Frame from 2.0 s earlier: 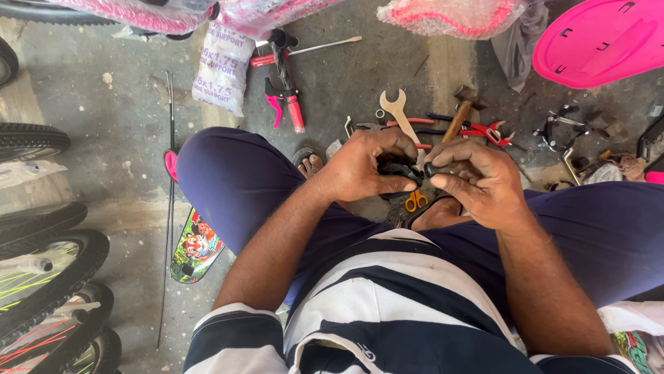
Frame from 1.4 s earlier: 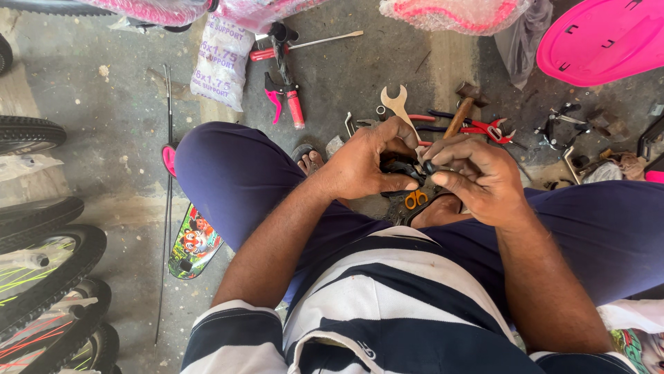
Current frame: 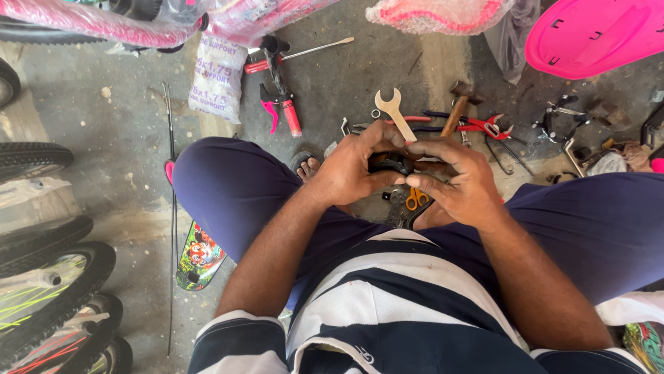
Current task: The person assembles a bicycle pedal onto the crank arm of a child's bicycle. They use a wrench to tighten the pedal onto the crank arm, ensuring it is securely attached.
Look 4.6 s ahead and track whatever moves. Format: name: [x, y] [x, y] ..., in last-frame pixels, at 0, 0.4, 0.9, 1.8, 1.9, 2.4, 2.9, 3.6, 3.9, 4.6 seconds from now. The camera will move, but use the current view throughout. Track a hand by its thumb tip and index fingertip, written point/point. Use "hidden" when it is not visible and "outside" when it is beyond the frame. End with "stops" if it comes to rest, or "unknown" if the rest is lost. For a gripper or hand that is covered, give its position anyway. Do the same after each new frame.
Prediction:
black bicycle pedal: [389, 163] [391, 160] [403, 160] [375, 137] [378, 143] [382, 155] [377, 152] [383, 155] stops
small black pedal end cap: [409, 166] hidden hidden [420, 153] [425, 153] [414, 150] [422, 157] hidden hidden hidden
left hand: [403, 182]/[397, 142] [388, 171]/[404, 148] [397, 164]/[414, 149] [387, 147]/[386, 118] [389, 154]/[391, 125] [408, 162]/[405, 144] [400, 149]/[401, 142] [402, 153]/[402, 150] [399, 147]/[402, 142] [403, 154]/[405, 154]
right hand: [413, 180]/[412, 150] [429, 145]/[417, 141] [419, 146]/[412, 137] [431, 147]/[420, 135] [433, 147]/[426, 137] [419, 147]/[427, 138] [427, 145]/[420, 141] [411, 155]/[420, 148] [411, 159]/[409, 146] [411, 160]/[413, 142]

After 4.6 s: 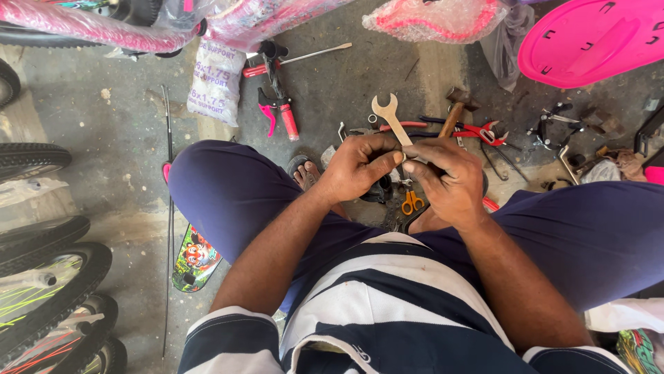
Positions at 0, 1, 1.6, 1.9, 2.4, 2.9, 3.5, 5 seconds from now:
black bicycle pedal: [378, 160] [378, 163] [378, 160] [382, 173] [373, 217] [368, 220] [364, 224] [365, 225]
left hand: [399, 158]/[401, 158] [402, 167]/[404, 157] [399, 158]/[397, 154] [396, 143]/[400, 142] [383, 234]/[386, 208] [381, 236]/[383, 211] [375, 242]/[386, 208] [375, 242]/[382, 221]
right hand: [406, 164]/[408, 146] [411, 165]/[416, 162] [406, 162]/[409, 152] [415, 162]/[417, 160] [398, 216]/[398, 209] [389, 221]/[395, 214] [389, 224]/[393, 215] [409, 221]/[405, 206]

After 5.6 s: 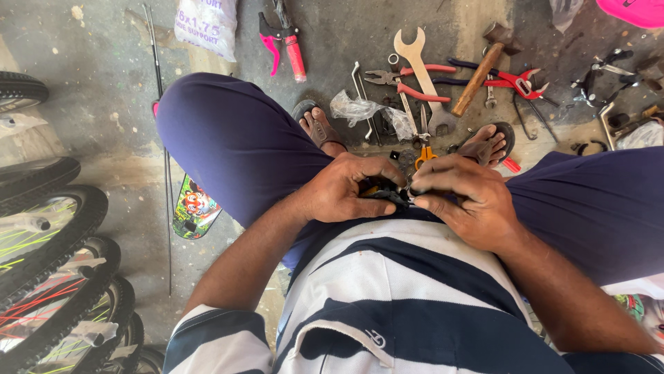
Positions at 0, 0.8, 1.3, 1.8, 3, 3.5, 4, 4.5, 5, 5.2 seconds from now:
black bicycle pedal: [382, 190] [381, 193] [381, 194] [380, 194] [379, 194] [384, 202] [388, 208] [379, 187] [368, 106] [364, 46]
small black pedal end cap: [412, 191] [415, 191] [416, 195] [406, 192] [399, 197] hidden hidden hidden hidden hidden
left hand: [394, 212]/[403, 188] [395, 215]/[404, 189] [393, 214]/[403, 189] [394, 214]/[399, 191] [392, 216]/[401, 192] [399, 226]/[406, 202] [398, 232]/[410, 213] [394, 198]/[401, 179] [393, 119]/[393, 97] [387, 44]/[380, 23]
right hand: [417, 203]/[418, 185] [425, 199]/[421, 187] [425, 199]/[428, 192] [415, 198]/[412, 183] [413, 212]/[400, 202] [415, 217]/[436, 202] [407, 225]/[397, 189] [404, 190]/[403, 172] [448, 67]/[453, 57] [425, 64]/[433, 56]

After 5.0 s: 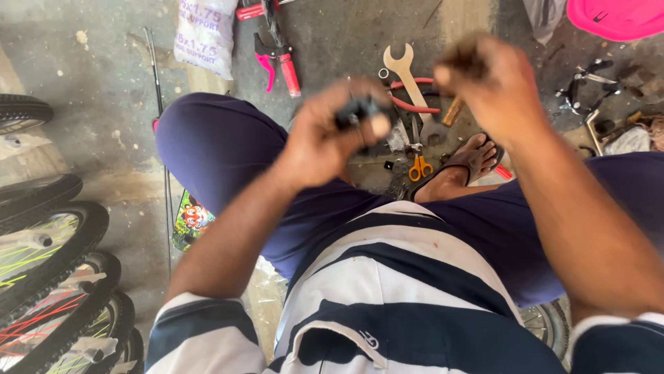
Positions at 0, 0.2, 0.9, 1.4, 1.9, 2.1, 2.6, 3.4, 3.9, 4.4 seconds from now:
black bicycle pedal: [361, 116] [356, 60] [374, 46] [386, 50] [388, 59] [387, 56] [381, 59] [369, 66] [394, 99] [396, 110]
combination pliers with faded red handles: [403, 93] [403, 93] [403, 103] [454, 91] [532, 97] [500, 91] [491, 90] [426, 98] [418, 129] [418, 129]
left hand: [385, 129]/[385, 107] [378, 58]/[371, 38] [394, 58]/[378, 29] [401, 64]/[391, 26] [400, 74]/[395, 36] [395, 73]/[392, 34] [390, 78]/[391, 38] [381, 59]/[383, 53] [404, 84]/[406, 86] [394, 72]/[405, 95]
right hand: [439, 78]/[444, 68] [418, 74]/[426, 66] [396, 114]/[406, 108] [466, 128]/[481, 97] [481, 107]/[511, 55] [483, 108]/[507, 61] [470, 107]/[494, 54] [431, 116]/[432, 93] [432, 82]/[427, 68] [413, 92]/[418, 81]

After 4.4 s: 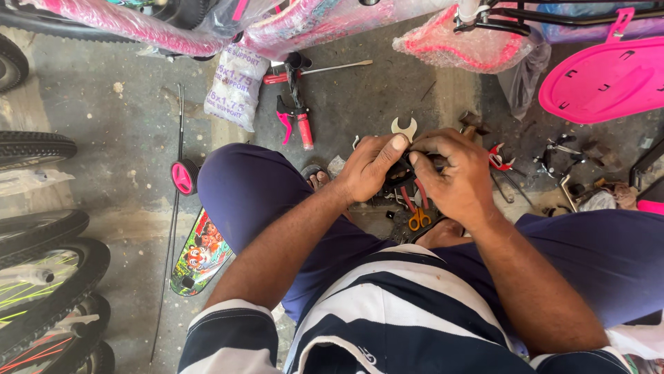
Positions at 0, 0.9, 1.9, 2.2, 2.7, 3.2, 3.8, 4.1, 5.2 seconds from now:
black bicycle pedal: [399, 168] [401, 161] [400, 165] [408, 157] [396, 161] [391, 160] [392, 160] [393, 161] [394, 165]
small black pedal end cap: hidden hidden hidden hidden hidden [424, 155] [427, 159] [422, 161] [420, 171]
left hand: [399, 139]/[406, 157] [409, 175]/[410, 146] [414, 163]/[414, 148] [421, 159]/[414, 144] [414, 154]/[413, 148] [411, 154]/[410, 152] [411, 155]/[411, 154] [410, 160]/[412, 154] [412, 170]/[415, 164]
right hand: [414, 155]/[418, 147] [438, 157]/[436, 150] [490, 138]/[418, 137] [491, 145]/[407, 132] [442, 141]/[439, 145] [436, 156]/[434, 147] [433, 168]/[435, 148] [426, 172]/[429, 154] [420, 183]/[425, 163]

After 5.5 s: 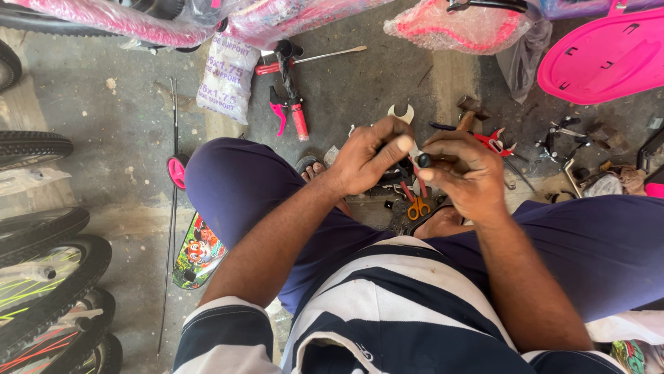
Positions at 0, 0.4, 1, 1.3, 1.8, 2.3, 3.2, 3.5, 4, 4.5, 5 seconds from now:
black bicycle pedal: [394, 166] [397, 178] [397, 180] [397, 180] [397, 181] [399, 183] [399, 191] [396, 188] [398, 187] [392, 175] [387, 143]
small black pedal end cap: [423, 160] [408, 178] [403, 178] [402, 176] hidden hidden hidden hidden hidden hidden hidden
left hand: [409, 144]/[408, 141] [412, 147]/[408, 137] [418, 151]/[408, 138] [416, 151]/[406, 139] [414, 149]/[405, 137] [407, 153]/[401, 144] [412, 172]/[408, 159] [410, 156]/[404, 146] [412, 155]/[408, 145] [396, 141]/[395, 137] [380, 106]/[385, 108]
right hand: [423, 172]/[428, 150] [414, 191]/[413, 169] [403, 186]/[410, 165] [401, 184]/[408, 164] [404, 178]/[407, 165] [411, 182]/[412, 170] [410, 194]/[400, 173] [406, 183]/[403, 172] [400, 187]/[400, 178] [403, 180]/[400, 170] [405, 144]/[401, 135]

